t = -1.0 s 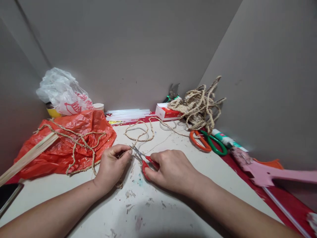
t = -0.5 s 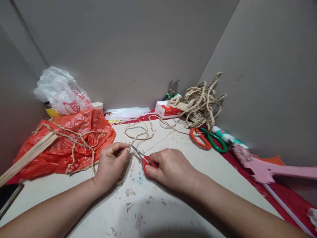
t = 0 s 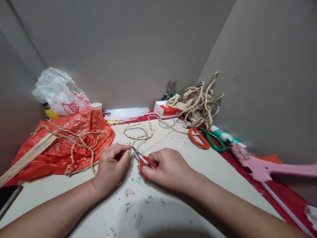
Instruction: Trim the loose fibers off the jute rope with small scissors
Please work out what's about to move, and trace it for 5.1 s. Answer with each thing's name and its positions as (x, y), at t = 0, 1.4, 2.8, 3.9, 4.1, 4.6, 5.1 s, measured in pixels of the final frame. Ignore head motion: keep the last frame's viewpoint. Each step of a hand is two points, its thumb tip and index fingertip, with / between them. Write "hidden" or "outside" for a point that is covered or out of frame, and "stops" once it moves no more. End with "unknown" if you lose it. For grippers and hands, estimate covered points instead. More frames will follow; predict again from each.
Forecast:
small red-handled scissors: (141, 158) (153, 144) (164, 131) (164, 129) (164, 130) (155, 140) (145, 151)
thin braided jute rope: (131, 148) (145, 160) (149, 159) (144, 153) (143, 156) (143, 157) (130, 148)
left hand: (129, 152)/(131, 152) (148, 162)/(148, 166) (147, 167)/(150, 167) (141, 159)/(144, 159) (139, 154)/(145, 159) (144, 163)/(144, 160) (131, 148)/(132, 140)
right hand: (147, 166)/(161, 171) (143, 149)/(148, 155) (155, 134)/(161, 141) (156, 131)/(162, 138) (156, 134)/(160, 140) (146, 145)/(155, 153) (150, 160)/(156, 161)

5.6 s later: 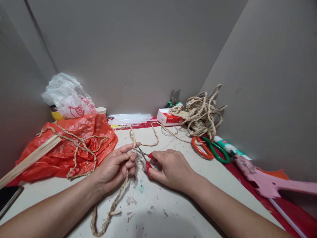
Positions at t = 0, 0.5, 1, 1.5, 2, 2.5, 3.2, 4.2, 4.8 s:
small red-handled scissors: (146, 159) (146, 158) (147, 157) (147, 156) (147, 159) (147, 158) (164, 143) (151, 157) (148, 160)
thin braided jute rope: (134, 151) (134, 152) (133, 151) (134, 150) (135, 152) (133, 150) (148, 164) (135, 153) (135, 152)
left hand: (135, 154)/(139, 145) (136, 157)/(141, 147) (134, 153)/(137, 144) (134, 153)/(135, 144) (137, 156)/(137, 150) (134, 153)/(134, 147) (149, 168)/(147, 166) (137, 156)/(137, 153) (137, 156)/(136, 151)
right hand: (152, 167)/(157, 166) (150, 166)/(156, 168) (152, 165)/(157, 166) (151, 161)/(156, 164) (150, 166)/(158, 166) (151, 163)/(158, 168) (154, 148)/(157, 154) (152, 161)/(164, 169) (152, 168)/(160, 168)

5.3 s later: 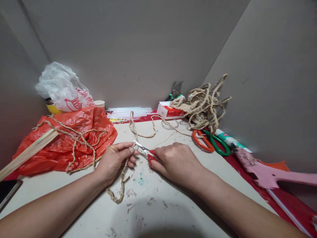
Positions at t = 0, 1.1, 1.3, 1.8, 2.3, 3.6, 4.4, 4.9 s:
small red-handled scissors: (148, 153) (147, 155) (148, 155) (147, 154) (147, 154) (153, 144) (163, 138) (152, 148)
thin braided jute rope: (134, 146) (134, 147) (134, 147) (134, 145) (133, 145) (142, 153) (147, 160) (136, 147)
left hand: (135, 150)/(135, 146) (135, 151)/(135, 147) (135, 151)/(135, 147) (135, 149)/(134, 145) (134, 149)/(134, 143) (142, 156)/(142, 151) (147, 161)/(147, 162) (136, 149)/(139, 146)
right hand: (153, 159)/(160, 160) (152, 162)/(160, 163) (152, 161)/(160, 164) (152, 160)/(160, 163) (152, 160)/(160, 162) (147, 150)/(152, 159) (154, 141)/(157, 149) (151, 155)/(162, 160)

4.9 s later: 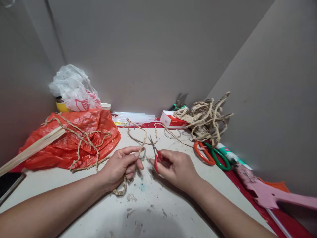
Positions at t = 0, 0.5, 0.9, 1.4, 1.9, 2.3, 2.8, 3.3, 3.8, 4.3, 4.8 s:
small red-handled scissors: (156, 154) (151, 157) (152, 158) (152, 158) (152, 158) (152, 158) (151, 158) (152, 158) (150, 160) stops
left hand: (140, 154)/(143, 151) (139, 153)/(141, 150) (139, 153)/(140, 150) (139, 152)/(141, 150) (137, 152)/(139, 148) (136, 152)/(138, 147) (137, 154)/(139, 150) (136, 151)/(137, 148) (136, 149)/(136, 150) stops
right hand: (154, 161)/(165, 168) (155, 164)/(162, 164) (155, 164)/(163, 166) (155, 164)/(163, 168) (156, 163)/(163, 169) (157, 163)/(163, 169) (155, 164)/(161, 168) (156, 163)/(162, 168) (153, 167)/(161, 169) stops

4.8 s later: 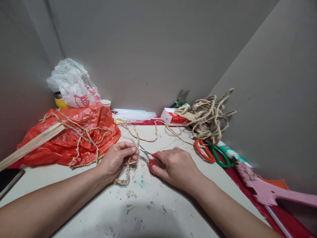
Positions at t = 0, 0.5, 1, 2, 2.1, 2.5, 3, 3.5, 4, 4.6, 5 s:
small red-handled scissors: (150, 157) (150, 159) (149, 161) (151, 157) (153, 155) (149, 158) (152, 153) (148, 158) (148, 158) (148, 157) (158, 149)
thin braided jute rope: (137, 148) (138, 150) (138, 150) (137, 147) (138, 147) (138, 147) (138, 147) (135, 148) (136, 147) (136, 149) (145, 157)
left hand: (137, 150)/(135, 148) (141, 151)/(138, 152) (140, 151)/(137, 151) (138, 149)/(136, 148) (138, 149)/(136, 148) (137, 150)/(137, 148) (138, 150)/(139, 149) (137, 149)/(134, 148) (137, 149)/(135, 148) (139, 151)/(136, 150) (145, 159)/(146, 160)
right hand: (154, 164)/(162, 165) (154, 165)/(162, 167) (154, 167)/(162, 172) (154, 162)/(160, 168) (156, 160)/(162, 167) (152, 165)/(160, 167) (155, 160)/(161, 165) (152, 164)/(158, 169) (152, 164)/(158, 167) (152, 162)/(159, 169) (150, 153)/(157, 164)

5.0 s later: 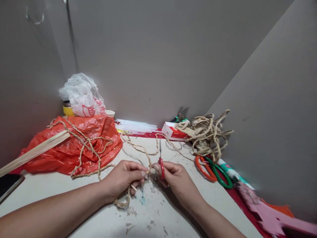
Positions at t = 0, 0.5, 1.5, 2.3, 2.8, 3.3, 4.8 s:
small red-handled scissors: (161, 163) (174, 159) (163, 166) (152, 169) (156, 165) (155, 168) (153, 167)
thin braided jute rope: (148, 171) (153, 176) (143, 165) (139, 159) (138, 160) (138, 160) (140, 162)
left hand: (148, 173)/(149, 174) (155, 183)/(153, 184) (145, 169)/(147, 162) (139, 163)/(141, 155) stops
right hand: (153, 167)/(159, 179) (164, 160)/(169, 170) (155, 169)/(166, 179) (157, 176)/(162, 183) (158, 172)/(165, 183) (158, 173)/(162, 183) (157, 175)/(164, 182)

